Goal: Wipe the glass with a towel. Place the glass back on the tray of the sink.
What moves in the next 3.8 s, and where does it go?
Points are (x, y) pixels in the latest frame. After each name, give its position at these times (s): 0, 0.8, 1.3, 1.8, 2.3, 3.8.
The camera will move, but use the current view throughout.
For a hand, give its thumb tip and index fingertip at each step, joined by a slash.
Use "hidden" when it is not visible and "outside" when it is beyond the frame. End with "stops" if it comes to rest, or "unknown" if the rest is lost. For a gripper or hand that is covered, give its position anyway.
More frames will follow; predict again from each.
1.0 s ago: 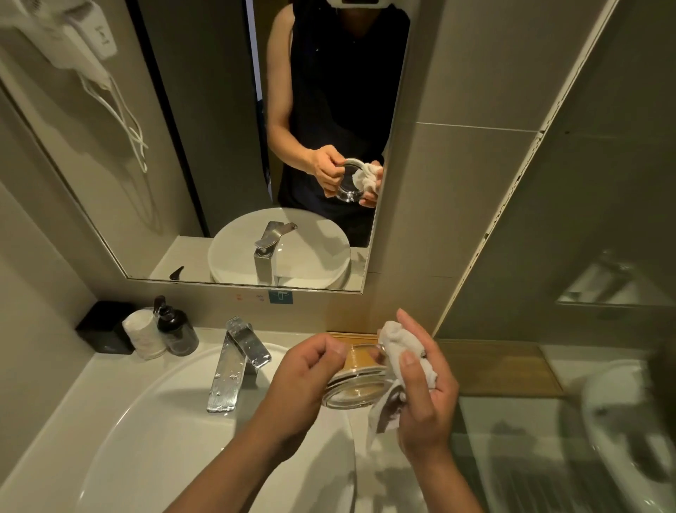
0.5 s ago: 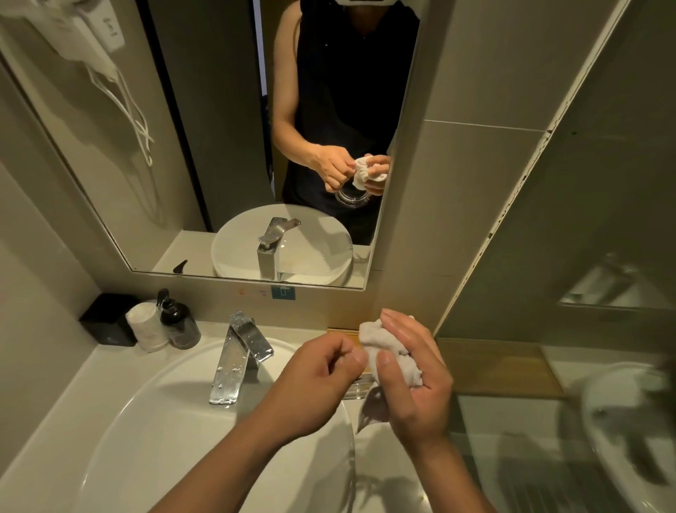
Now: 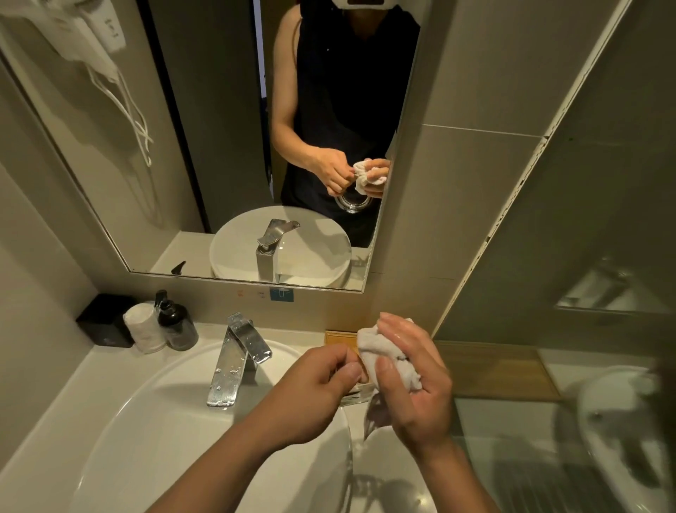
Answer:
clear round glass dish: (357, 385) (376, 367) (378, 351) (382, 357) (376, 359) (372, 353)
small white towel: (382, 362) (406, 343) (397, 345) (392, 423) (407, 478) (407, 478)
left hand: (361, 364)/(357, 383) (368, 347)/(366, 371) (375, 331)/(378, 356) (372, 340)/(374, 355) (390, 383)/(378, 385) (352, 345)/(357, 358)
right hand: (383, 351)/(375, 323) (419, 331)/(426, 301) (411, 337)/(426, 304) (396, 415)/(394, 395) (410, 362)/(397, 383) (395, 358)/(390, 366)

